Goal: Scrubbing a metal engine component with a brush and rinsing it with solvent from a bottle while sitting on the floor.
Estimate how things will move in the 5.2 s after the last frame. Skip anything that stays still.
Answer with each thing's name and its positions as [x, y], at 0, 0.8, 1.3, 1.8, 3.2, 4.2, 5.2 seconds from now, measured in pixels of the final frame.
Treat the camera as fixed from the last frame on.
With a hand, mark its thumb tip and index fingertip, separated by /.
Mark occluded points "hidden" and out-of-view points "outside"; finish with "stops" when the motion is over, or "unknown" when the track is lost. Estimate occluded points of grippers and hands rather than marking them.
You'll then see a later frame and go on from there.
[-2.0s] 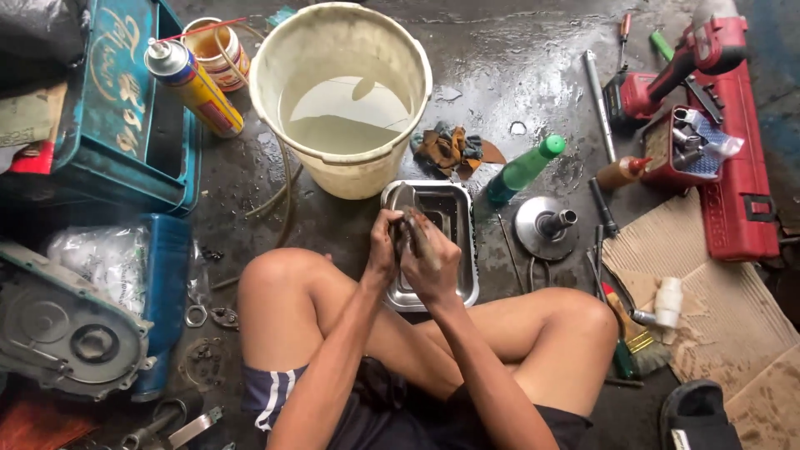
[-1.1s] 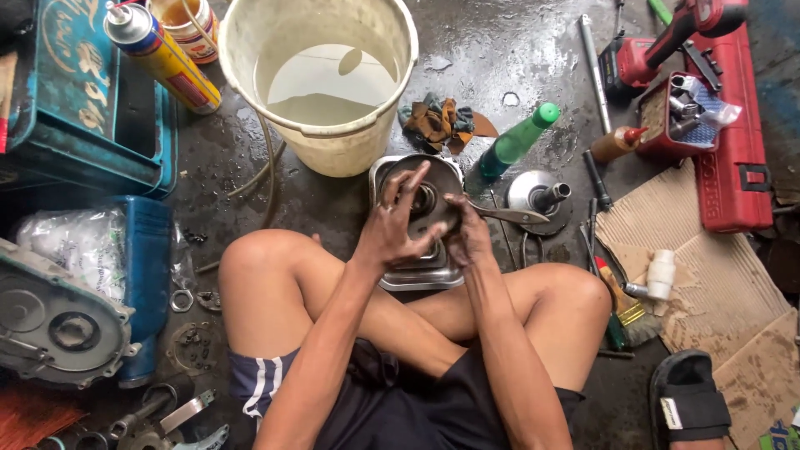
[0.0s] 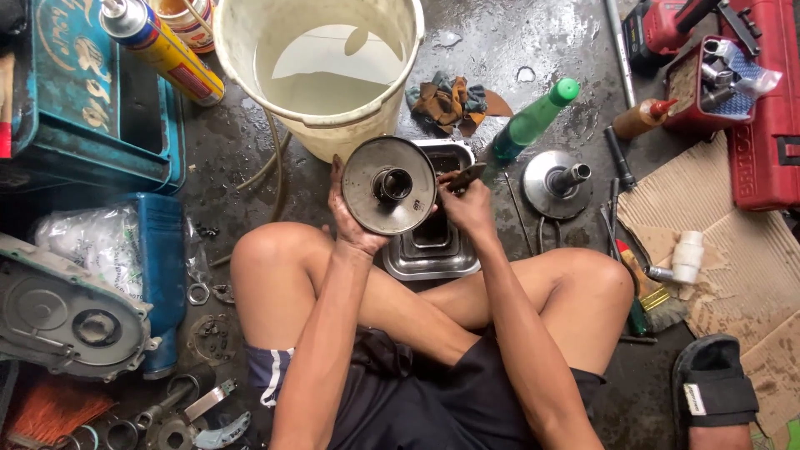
round metal pulley disc with hub: [389, 186] [395, 209] [403, 217] [394, 213] [398, 221] [394, 208] [390, 201]
dirty wooden-handled brush: [462, 179] [461, 208] [441, 206] [425, 198] [461, 181] [461, 183] [459, 191]
left hand: [331, 164]/[378, 154] [370, 162]/[410, 164] [379, 168]/[412, 172] [371, 169]/[396, 172] [373, 167]/[404, 179] [370, 166]/[402, 170] [361, 165]/[397, 156]
right hand: [441, 194]/[439, 184] [421, 207]/[419, 207] [415, 206]/[411, 203] [416, 201]/[415, 201] [423, 182]/[421, 172] [428, 192]/[430, 188] [445, 199]/[449, 194]

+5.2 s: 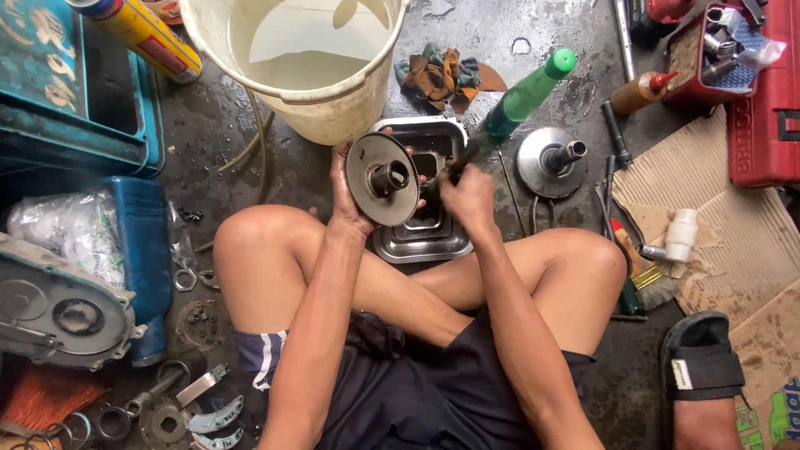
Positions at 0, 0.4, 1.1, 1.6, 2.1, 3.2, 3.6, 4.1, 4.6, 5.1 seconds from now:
dirty wooden-handled brush: [455, 167] [419, 185] [436, 228] [447, 186] [427, 226] [407, 206] [418, 209] [447, 175] [416, 220] [411, 241]
left hand: [351, 141]/[389, 132] [365, 139]/[389, 131] [344, 133]/[380, 128] [359, 133]/[385, 133] [342, 134]/[374, 126] [343, 131]/[369, 151] [357, 141]/[393, 136] [322, 141]/[370, 133] [338, 136]/[367, 123] [349, 140]/[376, 127]
right hand: [440, 177]/[444, 171] [388, 175]/[388, 156] [383, 225]/[377, 216] [428, 192]/[424, 183] [385, 213]/[381, 208] [372, 193]/[366, 186] [381, 197]/[377, 188] [435, 186]/[433, 173] [390, 216]/[385, 212] [385, 222]/[375, 210]

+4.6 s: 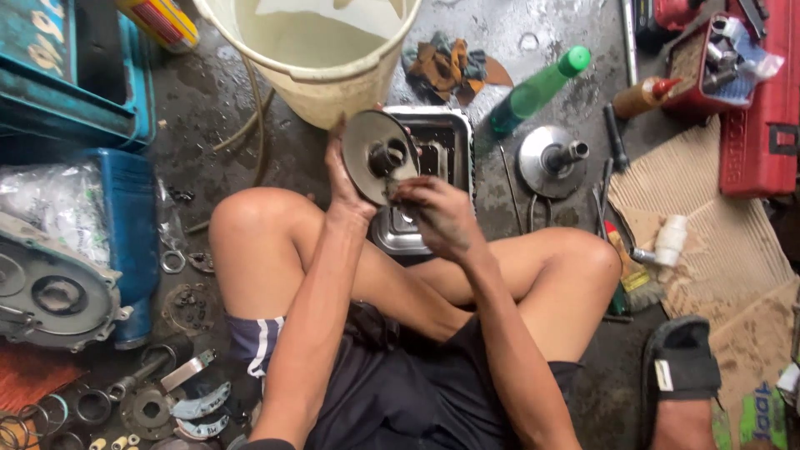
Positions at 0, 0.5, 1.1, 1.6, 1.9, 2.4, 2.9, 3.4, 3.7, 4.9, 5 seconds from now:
round metal pulley disc with hub: [379, 157] [393, 166] [389, 170] [379, 164] [382, 159] [386, 159] [395, 157] [391, 172] [397, 167] [384, 160] [386, 161]
dirty wooden-handled brush: [422, 212] [418, 233] [425, 237] [453, 181] [441, 186] [437, 223] [400, 199] [450, 172] [477, 167] [445, 200] [466, 175]
left hand: [345, 121]/[375, 110] [358, 126]/[386, 115] [359, 129]/[395, 115] [336, 125]/[370, 118] [338, 126]/[368, 122] [346, 123]/[375, 120] [350, 124]/[392, 122] [399, 133]/[387, 110] [412, 144]/[391, 111] [354, 122]/[384, 127] [363, 127]/[384, 129]
right hand: [397, 207]/[392, 203] [392, 213]/[383, 200] [391, 218]/[384, 205] [435, 184]/[431, 173] [433, 184]/[426, 172] [399, 205]/[392, 197] [383, 183]/[383, 184] [413, 165]/[425, 151] [420, 159]/[432, 143] [408, 193]/[414, 187] [439, 172]/[442, 176]

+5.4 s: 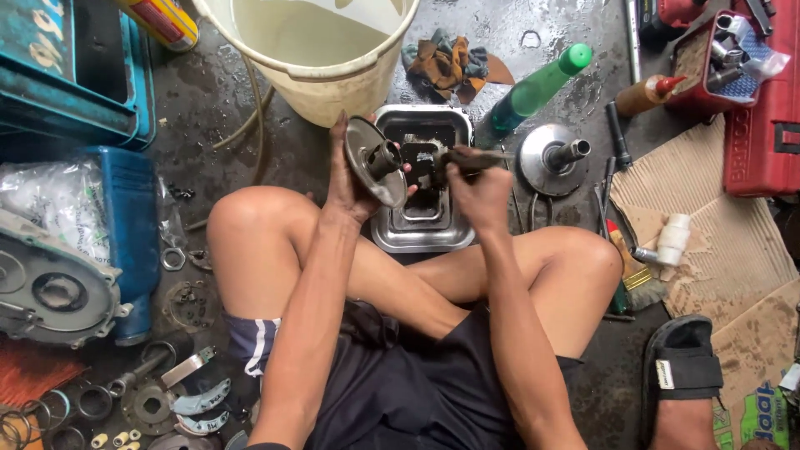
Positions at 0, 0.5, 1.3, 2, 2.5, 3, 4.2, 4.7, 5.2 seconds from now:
round metal pulley disc with hub: [376, 161] [379, 159] [376, 164] [382, 169] [393, 170] [392, 169] [395, 166] [383, 166] [397, 167]
dirty wooden-handled brush: [465, 160] [446, 199] [442, 207] [471, 170] [461, 201] [450, 203] [457, 198] [455, 171] [477, 169]
left hand: [342, 116]/[377, 121] [341, 120]/[383, 126] [325, 122]/[378, 125] [349, 125]/[403, 126] [382, 127]/[408, 130] [378, 121]/[396, 121] [378, 118]/[403, 125] [393, 123]/[392, 119] [407, 136]/[397, 122]
right hand: [451, 168]/[457, 156] [411, 204]/[415, 194] [410, 201]/[410, 185] [454, 178]/[457, 166] [427, 191]/[428, 184] [422, 187]/[422, 179] [428, 177]/[433, 170] [446, 174]/[451, 157] [433, 165]/[441, 152]

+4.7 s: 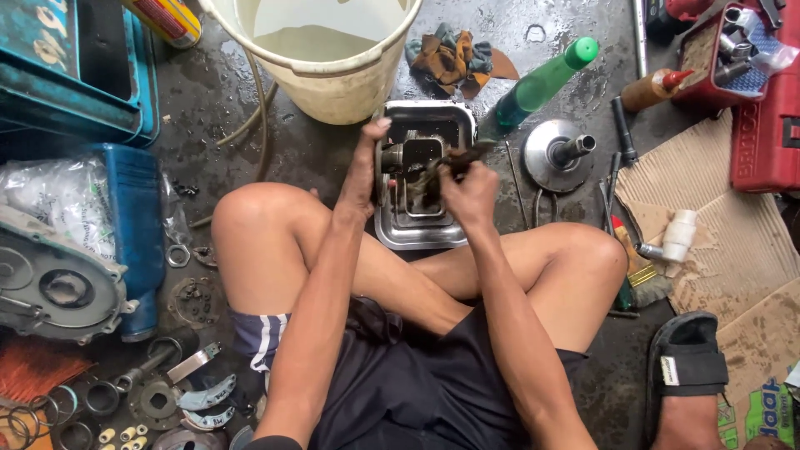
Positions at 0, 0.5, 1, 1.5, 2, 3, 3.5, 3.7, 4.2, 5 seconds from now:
round metal pulley disc with hub: [382, 159] [396, 160] [391, 167] [384, 158] [392, 160] [407, 157] [398, 158] [399, 149] [390, 157] [375, 148]
dirty wooden-handled brush: [455, 164] [484, 159] [482, 156] [483, 165] [455, 198] [462, 181] [492, 158] [462, 148] [456, 167] [402, 128]
left hand: [392, 115]/[391, 113] [406, 128]/[396, 116] [393, 121]/[400, 122] [343, 112]/[403, 126] [373, 106]/[406, 111] [389, 121]/[405, 100] [368, 119]/[394, 120] [364, 114]/[396, 118] [343, 122]/[391, 99] [347, 106]/[395, 111]
right hand: [445, 167]/[450, 150] [432, 157]/[440, 143] [453, 148]/[459, 135] [450, 165]/[459, 145] [429, 171]/[420, 170] [434, 178]/[445, 162] [466, 149]/[474, 145] [446, 165]/[448, 152] [440, 175]/[440, 165] [439, 161]/[425, 143]

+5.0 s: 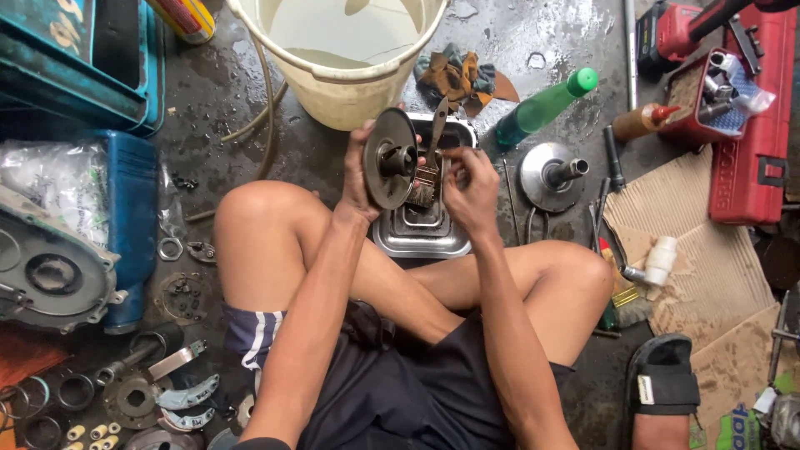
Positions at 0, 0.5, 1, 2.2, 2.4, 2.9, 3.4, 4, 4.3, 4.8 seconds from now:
round metal pulley disc with hub: [391, 159] [408, 175] [420, 177] [386, 162] [389, 161] [385, 165] [404, 178] [403, 168] [410, 156] [407, 169]
dirty wooden-handled brush: [432, 153] [432, 153] [432, 153] [436, 144] [465, 150] [438, 170] [499, 169] [472, 228] [456, 211] [491, 170]
left hand: [371, 116]/[413, 126] [414, 155]/[430, 129] [433, 174]/[441, 128] [346, 127]/[391, 107] [343, 126]/[390, 103] [351, 124]/[398, 106] [391, 140]/[414, 139] [382, 126]/[428, 133] [375, 108]/[417, 124] [377, 124]/[411, 119]
right hand: [449, 177]/[438, 158] [410, 228]/[403, 185] [441, 222]/[424, 184] [427, 179]/[442, 172] [436, 176]/[455, 169] [422, 186]/[433, 158] [440, 171]/[449, 157] [413, 211]/[407, 211] [402, 196]/[398, 188] [446, 183]/[439, 170]

